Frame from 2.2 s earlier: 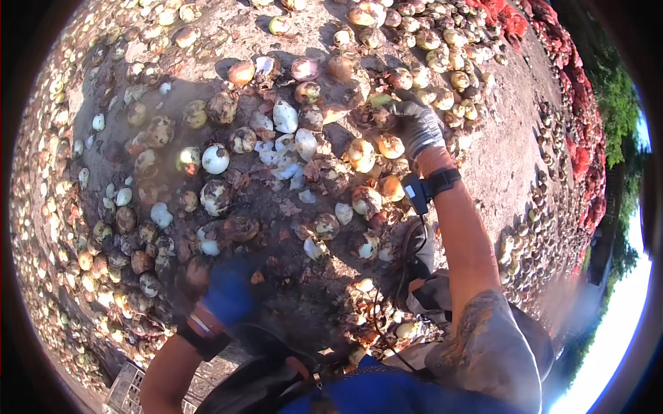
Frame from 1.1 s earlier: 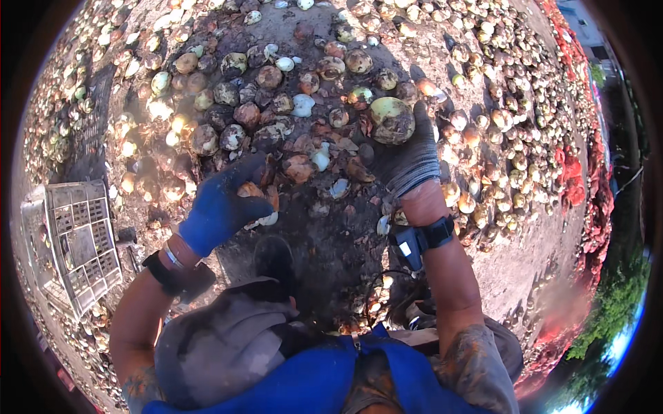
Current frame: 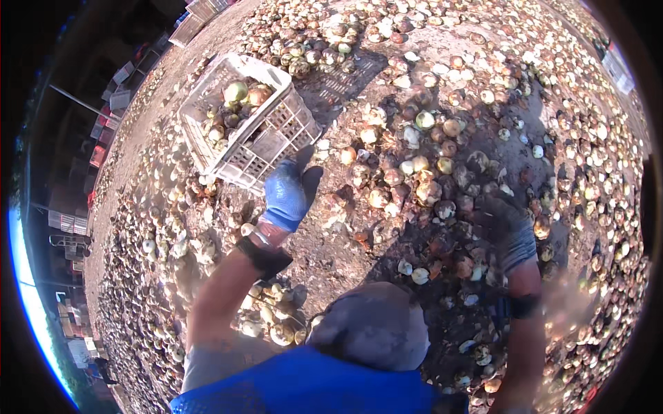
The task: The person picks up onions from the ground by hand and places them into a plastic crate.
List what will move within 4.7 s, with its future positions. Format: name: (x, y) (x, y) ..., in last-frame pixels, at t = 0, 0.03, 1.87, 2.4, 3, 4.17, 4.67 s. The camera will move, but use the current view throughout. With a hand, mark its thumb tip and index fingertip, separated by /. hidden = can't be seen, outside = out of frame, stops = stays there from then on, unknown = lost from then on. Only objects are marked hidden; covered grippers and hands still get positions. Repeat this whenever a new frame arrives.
large golden onion: hidden hidden (572, 374) (575, 368) (567, 370) (310, 70) hidden
left hand: (318, 168)/(306, 149) (340, 183)/(331, 165) (481, 318)/(499, 311) (477, 328)/(491, 319) (485, 327)/(499, 317) (244, 134)/(254, 130) (444, 229)/(447, 213)
right hand: (499, 206)/(496, 194) (506, 219)/(505, 210) (561, 366)/(565, 371) (566, 372)/(572, 370) (573, 376)/(569, 357) (539, 106)/(501, 92) (598, 350)/(598, 350)

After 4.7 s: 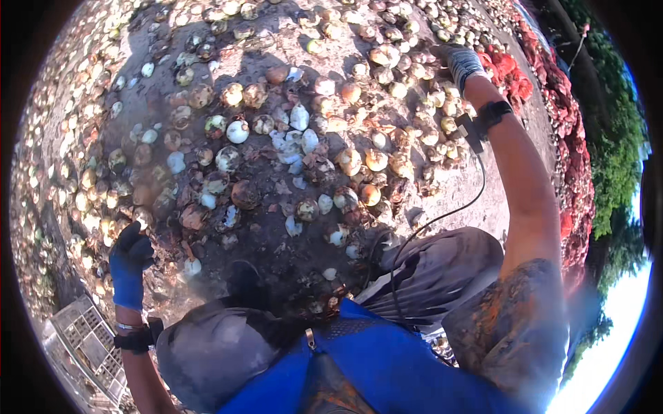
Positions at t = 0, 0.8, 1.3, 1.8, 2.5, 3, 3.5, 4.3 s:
small pale yellow onion: hidden (421, 141) (361, 175) (325, 189) (304, 189) (207, 232) (174, 250) hidden
brown-skinned onion: hidden hidden hidden (451, 149) (429, 141) (432, 135) (310, 116) (361, 108)
left hand: (145, 245)/(139, 229) (340, 212)/(350, 192) (379, 185)/(381, 152) (335, 195)/(342, 169) (315, 194)/(324, 171) (202, 244)/(210, 206) (181, 254)/(150, 232) (177, 257)/(169, 244)
right hand: (422, 51)/(424, 51) (426, 141)/(431, 132) (406, 158)/(396, 147) (449, 146)/(454, 146) (421, 149)/(433, 136) (432, 138)/(429, 132) (336, 113)/(323, 108) (346, 112)/(348, 105)

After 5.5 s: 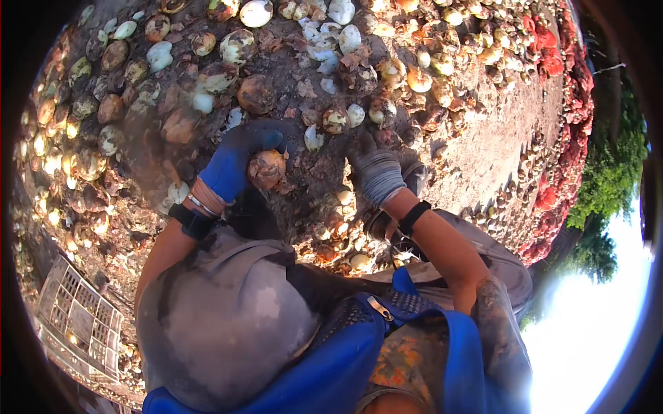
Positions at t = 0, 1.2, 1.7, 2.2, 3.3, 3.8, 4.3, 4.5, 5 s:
brown-skinned onion: (267, 169) (273, 178) (245, 191) (95, 240) hidden hidden hidden hidden hidden
white onion with dirty skin: (360, 140) (288, 135) (272, 153) (69, 199) hidden hidden hidden hidden hidden
left hand: (276, 141)/(289, 130) (291, 160)/(293, 119) (259, 171)/(279, 132) (77, 229)/(66, 200) (160, 145)/(159, 125) (125, 122)/(112, 90) (262, 14)/outside (295, 21)/(327, 2) (385, 47)/(388, 31)
right hand: (356, 166)/(351, 140) (292, 140)/(294, 115) (299, 126)/(290, 119) (325, 100)/(330, 88) (414, 36)/(413, 30) (449, 17)/(450, 10) (467, 124)/(477, 119) (453, 108)/(462, 110) (442, 22)/(446, 12)

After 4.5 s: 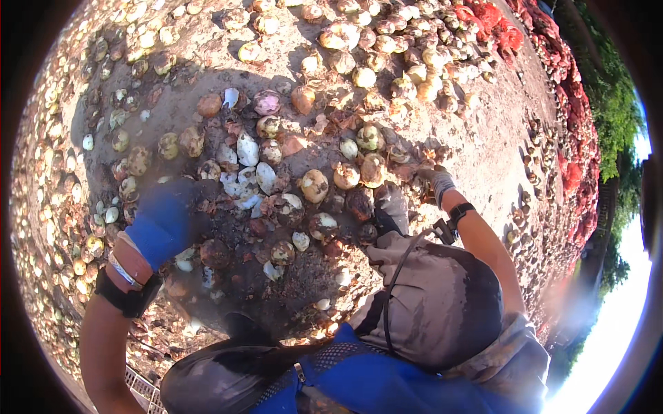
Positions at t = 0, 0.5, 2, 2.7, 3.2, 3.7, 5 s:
mottled yellow onion: hidden hidden (260, 22) (251, 100) hidden hidden (207, 180)
mottled cream onion: hidden hidden outside outside (292, 2) (285, 18) (213, 132)
left hand: (196, 214)/(209, 185) (289, 177)/(291, 155) (248, 131)/(241, 131) (257, 123)/(233, 85) (253, 121)/(250, 109) (255, 118)/(252, 109) (225, 152)/(205, 125)
right hand: (415, 170)/(429, 163) (359, 90)/(360, 74) (259, 25)/(256, 18) (244, 84)/(240, 83) (288, 5)/outside (284, 6)/(282, 12) (433, 44)/(416, 41)

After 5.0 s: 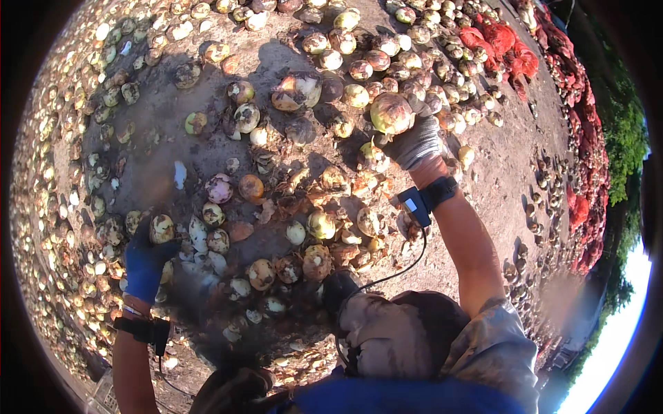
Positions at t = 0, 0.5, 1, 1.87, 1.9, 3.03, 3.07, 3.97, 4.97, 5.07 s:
mottled yellow onion: (163, 271) (171, 350) outside hidden hidden hidden hidden hidden hidden hidden
mottled cream onion: (161, 228) (144, 325) hidden hidden hidden hidden hidden hidden hidden hidden
large yellow-pink onion: (392, 113) (281, 178) hidden hidden hidden hidden hidden hidden hidden hidden
small cream onion: hidden hidden hidden hidden hidden (383, 139) (382, 139) (288, 232) (273, 241) (282, 240)
purple-brown patchy onion: hidden hidden hidden hidden hidden hidden hidden (460, 176) (438, 206) (425, 210)
left hand: (175, 244)/(157, 213) (164, 335)/(144, 312) unknown
right hand: (412, 98)/(389, 94) (274, 194)/(273, 181) unknown

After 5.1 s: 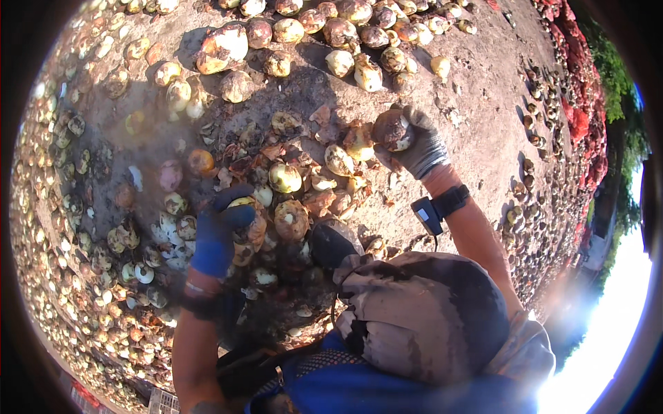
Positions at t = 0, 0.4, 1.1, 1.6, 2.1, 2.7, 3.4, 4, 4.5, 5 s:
small cream onion: (242, 208) (234, 245) hidden hidden hidden hidden hidden hidden hidden hidden
purple-brown patchy onion: (394, 129) (359, 148) (280, 195) (269, 195) (226, 218) (114, 347) outside hidden hidden hidden
dirty green-brown onion: (245, 246) (291, 259) (289, 244) (278, 246) (237, 267) (154, 344) outside hidden hidden hidden
yellow-brown onion: (359, 143) (359, 143) (350, 138) (344, 135) (330, 126) (228, 154) hidden hidden hidden hidden
left hand: (250, 217)/(248, 192) (301, 235)/(295, 187) (284, 226)/(295, 188) (271, 228)/(287, 184) (219, 252)/(244, 202) (135, 343)/(126, 324) outside (93, 328)/(85, 310) (226, 231)/(220, 213) (233, 231)/(232, 231)
right hand: (407, 107)/(386, 111) (275, 219)/(273, 159) (345, 147)/(342, 122) (352, 106)/(339, 115) (343, 147)/(341, 120) (203, 166)/(207, 146) outside outside (344, 22)/(358, 10) outside

